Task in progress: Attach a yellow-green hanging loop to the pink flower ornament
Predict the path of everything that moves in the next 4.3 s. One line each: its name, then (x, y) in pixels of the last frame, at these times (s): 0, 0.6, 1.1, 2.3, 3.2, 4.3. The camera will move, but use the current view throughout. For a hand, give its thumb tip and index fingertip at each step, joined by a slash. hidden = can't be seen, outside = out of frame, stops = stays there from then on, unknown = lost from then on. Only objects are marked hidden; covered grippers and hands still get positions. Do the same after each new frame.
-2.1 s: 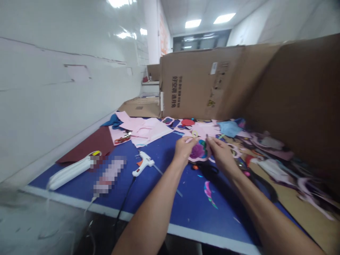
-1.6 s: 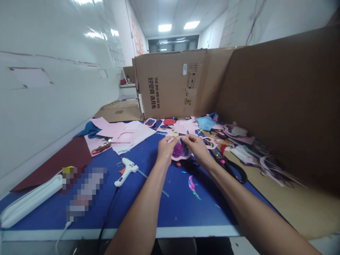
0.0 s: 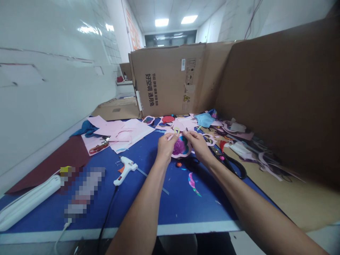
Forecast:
pink flower ornament with yellow-green loop: (181, 146) (182, 147) (180, 147) (177, 135) (179, 129) (177, 143)
left hand: (181, 133)/(179, 138) (181, 133)/(180, 140) (180, 133)/(178, 140) (174, 129)/(173, 136) (183, 136)/(180, 138) (178, 132)/(175, 133)

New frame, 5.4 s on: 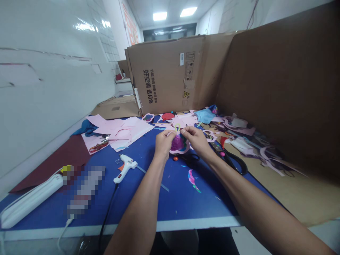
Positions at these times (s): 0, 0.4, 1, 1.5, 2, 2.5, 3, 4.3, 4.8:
pink flower ornament with yellow-green loop: (178, 142) (179, 142) (179, 142) (177, 141) (174, 140) (174, 140) stops
left hand: (177, 132)/(177, 133) (177, 131)/(176, 134) (178, 132)/(177, 133) (177, 130)/(175, 133) (172, 126)/(170, 132) (171, 127)/(169, 133) (168, 125)/(167, 132) stops
right hand: (180, 131)/(183, 135) (179, 131)/(182, 135) (180, 130)/(183, 136) (181, 129)/(183, 136) (181, 129)/(185, 138) (180, 129)/(184, 137) (175, 135)/(181, 140) (185, 127)/(188, 130) (176, 134)/(182, 142)

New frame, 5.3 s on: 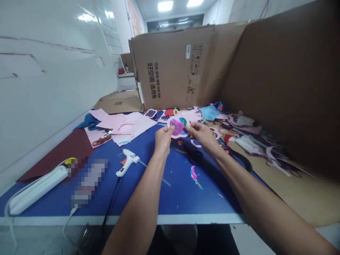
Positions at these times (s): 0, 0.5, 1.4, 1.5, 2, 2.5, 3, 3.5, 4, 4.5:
pink flower ornament with yellow-green loop: (178, 127) (182, 122) (183, 120) (183, 120) (180, 123) (178, 126) (179, 132) (184, 137) stops
left hand: (178, 124)/(175, 129) (184, 127)/(182, 132) (187, 135)/(185, 129) (187, 132)/(184, 128) (180, 123)/(176, 131) (177, 123)/(175, 127) (178, 124)/(176, 128) (184, 128)/(182, 131) (183, 127)/(181, 131) (181, 128)/(179, 130)

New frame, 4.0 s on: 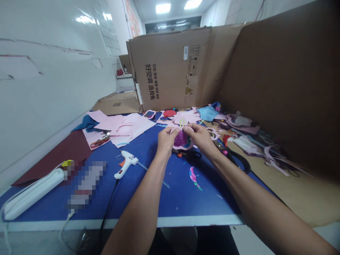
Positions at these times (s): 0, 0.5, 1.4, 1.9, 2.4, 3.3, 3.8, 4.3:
pink flower ornament with yellow-green loop: (182, 139) (181, 140) (180, 141) (179, 139) (179, 136) (177, 133) (179, 129) (184, 99)
left hand: (181, 128)/(179, 132) (180, 129)/(178, 131) (180, 129)/(178, 131) (179, 127)/(177, 130) (177, 126)/(176, 130) (173, 126)/(173, 129) (171, 125)/(172, 128) (172, 127)/(176, 138)
right hand: (183, 128)/(184, 131) (183, 128)/(185, 132) (182, 129)/(185, 133) (181, 128)/(185, 133) (183, 127)/(186, 132) (183, 127)/(187, 132) (185, 125)/(188, 131) (199, 101)/(202, 104)

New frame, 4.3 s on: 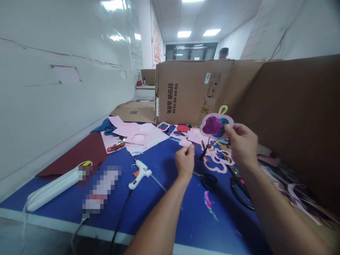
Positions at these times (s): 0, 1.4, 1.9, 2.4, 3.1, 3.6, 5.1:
pink flower ornament with yellow-green loop: (216, 125) (174, 127) (176, 124) (170, 127) stops
left hand: (191, 145)/(194, 156) (188, 145)/(191, 157) (188, 145)/(191, 158) (187, 146)/(191, 155) (183, 143)/(185, 147) (195, 152)/(198, 152) (186, 155)/(189, 158)
right hand: (223, 124)/(225, 127) (179, 119)/(181, 119) (180, 121)/(182, 120) unknown

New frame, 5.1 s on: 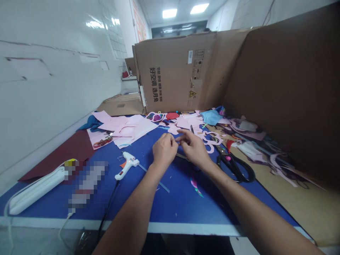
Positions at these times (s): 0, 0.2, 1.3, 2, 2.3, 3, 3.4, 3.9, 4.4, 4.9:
left hand: (171, 142)/(174, 144) (170, 138)/(172, 141) (177, 145)/(180, 146) (176, 146)/(179, 148) (173, 144)/(175, 146) (168, 138)/(166, 142) (168, 140)/(168, 143) (172, 140)/(169, 147) (175, 142)/(177, 141) (175, 141)/(178, 143)
right hand: (183, 143)/(176, 132) (183, 140)/(181, 129) (182, 145)/(177, 137) (182, 145)/(175, 138) (179, 145)/(173, 139) (172, 147)/(164, 142) (177, 143)/(169, 139) (178, 145)/(171, 139) (180, 146)/(174, 144) (178, 145)/(177, 144)

